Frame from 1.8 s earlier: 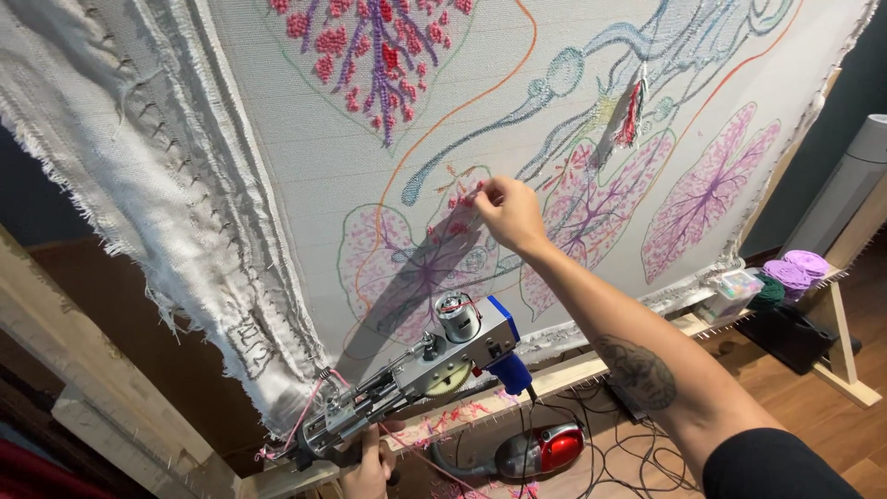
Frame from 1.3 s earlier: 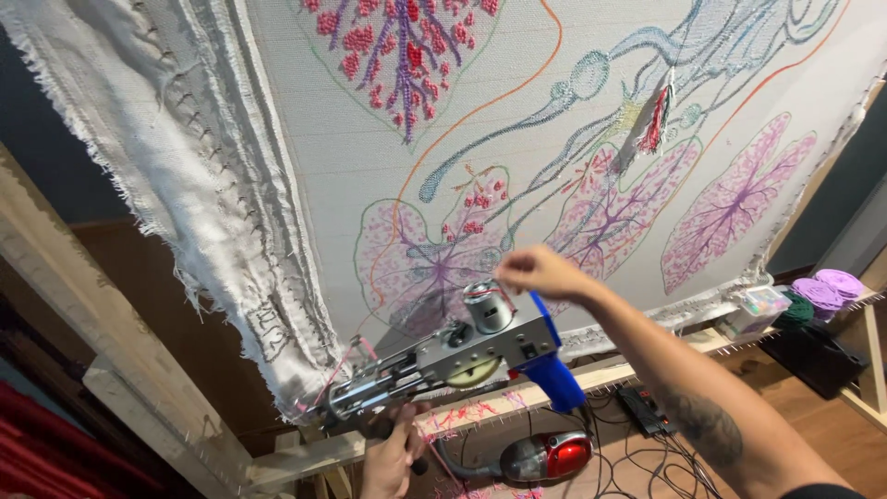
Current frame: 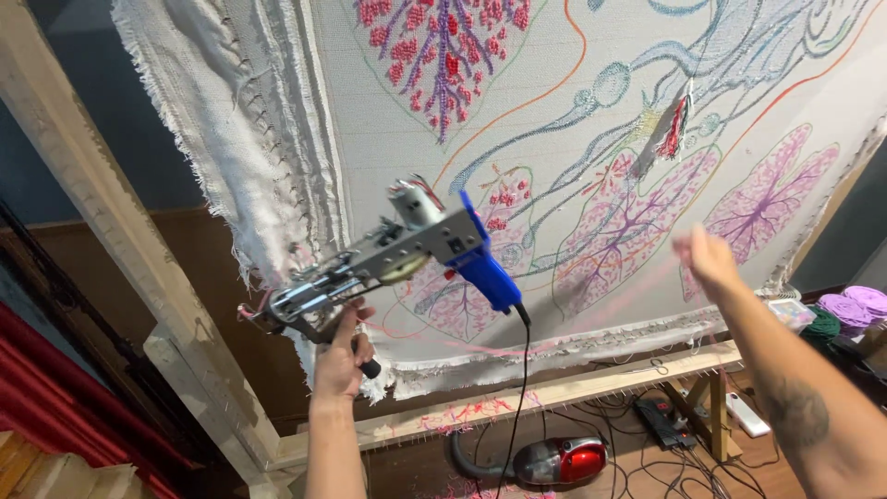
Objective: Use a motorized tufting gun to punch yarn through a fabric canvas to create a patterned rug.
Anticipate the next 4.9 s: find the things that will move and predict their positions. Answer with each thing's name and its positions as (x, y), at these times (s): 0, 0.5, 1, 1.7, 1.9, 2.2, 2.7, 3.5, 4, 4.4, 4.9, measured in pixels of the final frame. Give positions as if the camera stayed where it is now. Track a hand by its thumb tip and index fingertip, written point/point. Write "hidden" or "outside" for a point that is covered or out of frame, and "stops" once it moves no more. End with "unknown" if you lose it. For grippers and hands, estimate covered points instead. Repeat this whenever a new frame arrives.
silver and blue tufting gun: (388, 256) (431, 284) (415, 288) (473, 267) (494, 277) (516, 281) (527, 286) (534, 289) (570, 279) (605, 267) (609, 258)
pink yarn strand: (582, 319) (575, 181) (545, 242) (421, 409) (431, 400) (451, 396) (460, 392) (465, 387) (484, 381) (527, 355) (543, 342)
left hand: (349, 314)/(360, 303) (380, 328)/(390, 322) (360, 326)/(372, 320) (409, 312)/(419, 311) (430, 313)/(436, 315) (453, 325)/(451, 334) (469, 340)/(471, 338) (477, 324)/(479, 316) (497, 309)/(496, 314) (517, 293)/(511, 303) (520, 278)/(516, 283)
right hand: (697, 227)/(674, 251) outside (561, 197)/(558, 188) (529, 291)/(530, 304) (547, 300)/(548, 312) (570, 307)/(558, 317) (586, 326)/(562, 326) (592, 329)/(565, 320) (627, 338)/(606, 327) (651, 335)/(637, 323) (647, 325)/(635, 312)

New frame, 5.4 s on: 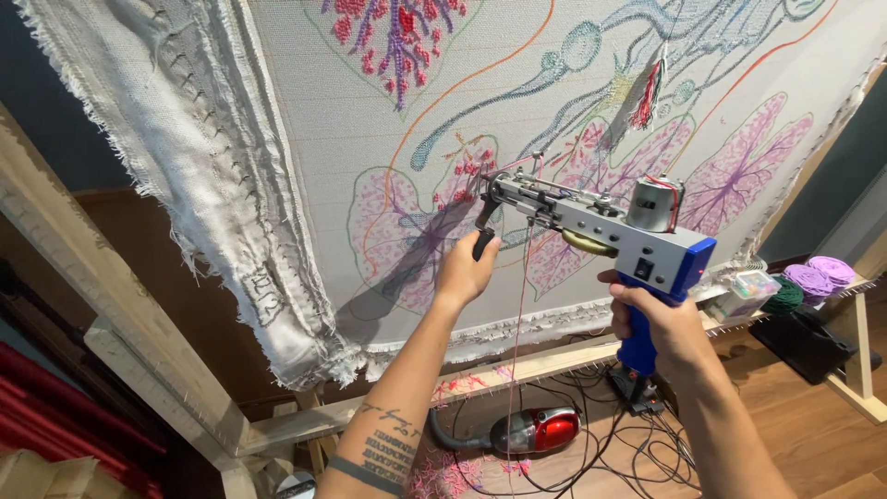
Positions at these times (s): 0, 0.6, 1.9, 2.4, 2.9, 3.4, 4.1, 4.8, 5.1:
silver and blue tufting gun: (585, 223) (523, 224) (526, 223) (525, 230) (534, 223) (543, 212) (542, 203) (526, 220) (527, 222)
pink yarn strand: (520, 319) (493, 290) (466, 274) (505, 374) (495, 372) (517, 305) (522, 291) (508, 375) (507, 381)
left hand: (496, 241)/(490, 252) (454, 216)/(448, 210) (444, 200)/(436, 188) (444, 189)/(436, 182) (446, 197)/(436, 189) (467, 215)/(460, 211) (470, 213)/(459, 205) (443, 195)/(438, 184) (442, 189)/(435, 185)
right hand: (610, 289)/(607, 283) (531, 286)/(535, 274) (511, 276)/(510, 265) (518, 269)/(511, 256) (522, 270)/(515, 257) (562, 285)/(564, 280) (574, 272)/(584, 259) (525, 250)/(517, 239) (530, 250)/(521, 240)

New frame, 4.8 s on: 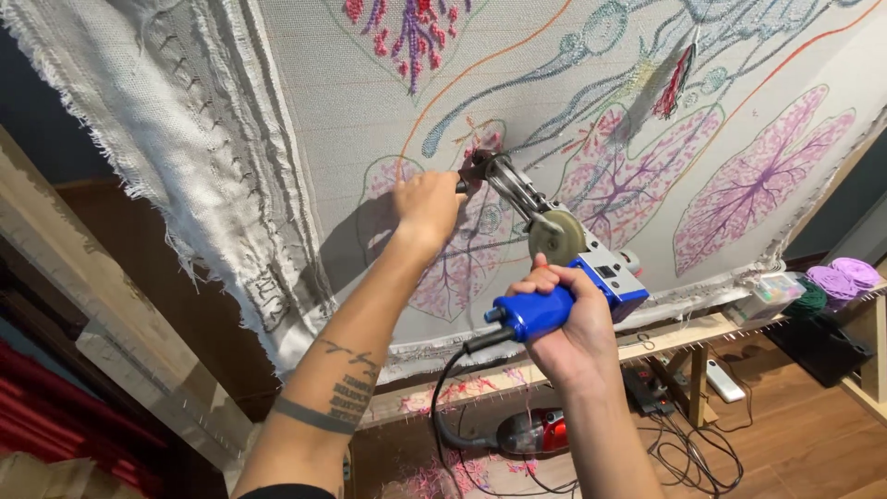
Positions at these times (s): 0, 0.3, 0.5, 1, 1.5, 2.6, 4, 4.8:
silver and blue tufting gun: (553, 230) (555, 233) (554, 234) (557, 239) (566, 232) (568, 219) (590, 213) (565, 221)
pink yarn strand: (528, 402) (526, 409) (529, 409) (529, 407) (547, 273) (550, 372) (565, 397) (573, 342)
left hand: (460, 196)/(455, 184) (459, 191)/(451, 185) (461, 193)/(450, 189) (460, 199)/(451, 194) (469, 212)/(462, 202) (480, 223)/(480, 220) (480, 202)/(472, 194) (478, 211)/(470, 198)
right hand: (555, 269)/(545, 255) (561, 270)/(550, 257) (565, 272)/(554, 260) (565, 276)/(552, 264) (559, 312)/(555, 289) (629, 284)/(626, 270) (579, 279)/(573, 263) (591, 295)/(601, 281)

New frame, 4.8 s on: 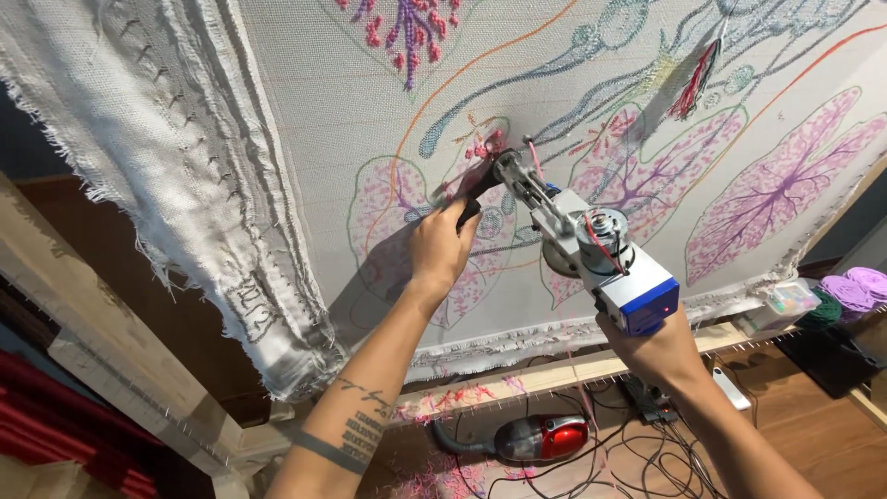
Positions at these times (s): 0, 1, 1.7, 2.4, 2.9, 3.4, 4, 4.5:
silver and blue tufting gun: (568, 233) (611, 239) (691, 259) (722, 279) (695, 292) (693, 302) (579, 332) (557, 353)
pink yarn strand: (574, 363) (567, 320) (610, 308) (641, 321) (623, 320) (625, 328) (524, 428) (487, 439)
left hand: (476, 219)/(469, 204) (505, 236)/(488, 229) (500, 185)/(504, 150) (507, 162)/(501, 147) (497, 180)/(490, 185) (494, 245)/(497, 243) (509, 367)/(511, 342) (477, 389)/(491, 384)
right hand: (594, 315)/(605, 299) (637, 330)/(646, 309) (708, 354)/(717, 326) (736, 384)/(737, 347) (729, 391)/(729, 361) (728, 403)/(723, 361) (664, 406)/(643, 370) (640, 412)/(626, 384)

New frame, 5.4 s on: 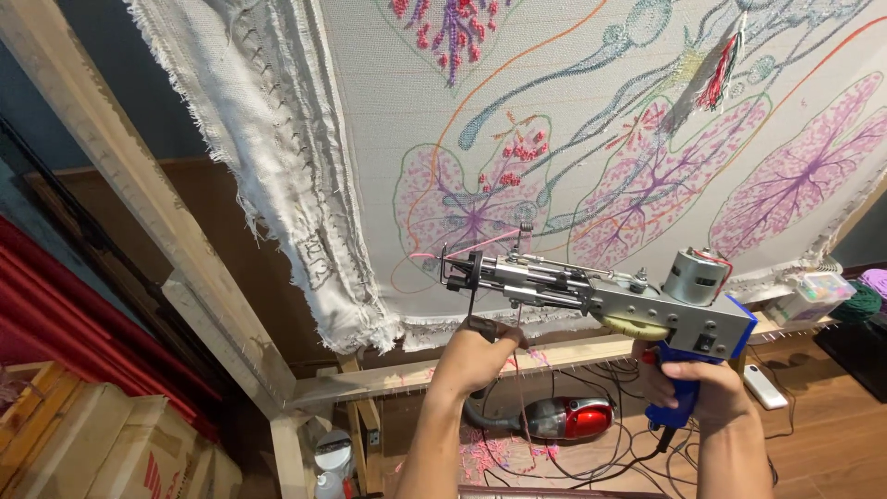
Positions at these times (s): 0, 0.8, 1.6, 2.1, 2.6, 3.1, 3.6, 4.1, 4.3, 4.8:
silver and blue tufting gun: (621, 306) (637, 329) (649, 331) (651, 339) (610, 309) (595, 296) (591, 295) (592, 292) (596, 294) (573, 287)
pink yarn strand: (520, 381) (532, 410) (524, 409) (541, 405) (570, 399) (557, 389) (563, 382) (561, 383) (554, 397) (536, 393)
left hand: (515, 338)/(524, 348) (526, 342)/(545, 346) (529, 354)/(529, 366) (545, 338)/(555, 348) (519, 337)/(527, 334) (514, 329)/(517, 344) (513, 333)/(519, 352) (513, 339)/(521, 354) (514, 332)/(520, 356) (488, 328)/(507, 326)
right hand: (675, 374)/(652, 336) (691, 399)/(670, 352) (699, 405)/(669, 354) (705, 404)/(682, 369) (623, 282)/(622, 241) (465, 314)/(464, 311) (464, 308)/(471, 310) (463, 306)/(468, 307) (465, 309)/(460, 306) (679, 235)/(661, 205)

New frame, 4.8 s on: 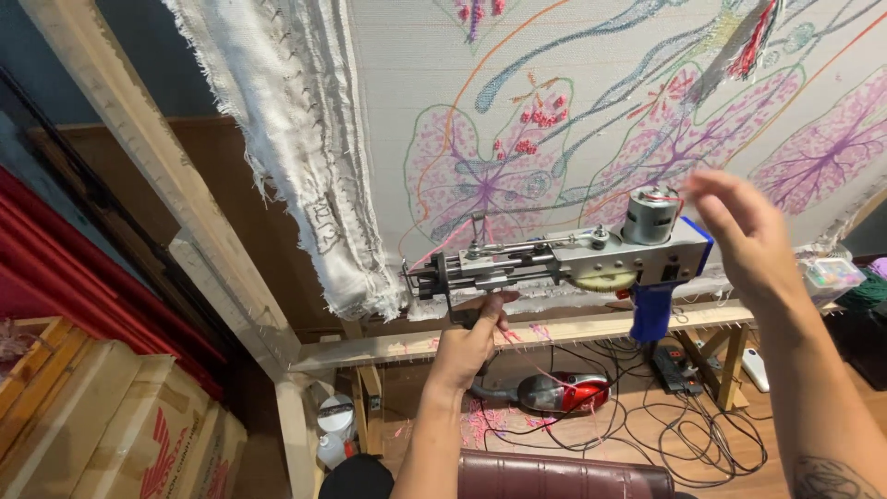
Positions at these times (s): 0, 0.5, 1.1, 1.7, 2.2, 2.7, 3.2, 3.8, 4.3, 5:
silver and blue tufting gun: (582, 263) (616, 262) (698, 220) (713, 179) (710, 184) (695, 175) (626, 161) (652, 148) (728, 174) (768, 182)
pink yarn strand: (538, 367) (537, 340) (612, 280) (626, 249) (628, 253) (621, 251) (607, 259) (630, 268) (634, 250) (638, 267)
left hand: (493, 301)/(512, 300) (528, 295)/(547, 285) (599, 211)/(598, 233) (608, 178)/(599, 198) (606, 182)/(603, 201) (596, 177)/(593, 196) (574, 151)/(580, 171) (590, 146)/(593, 161) (637, 187)/(655, 186) (658, 205)/(653, 208)
right hand: (699, 211)/(680, 182) (700, 314)/(679, 312) (738, 303)/(729, 282) (733, 265)/(728, 242) (732, 272)/(725, 245) (719, 258)/(713, 237) (638, 227)/(634, 225) (655, 215)/(654, 204) (761, 274)/(751, 237) (787, 302)/(784, 255)

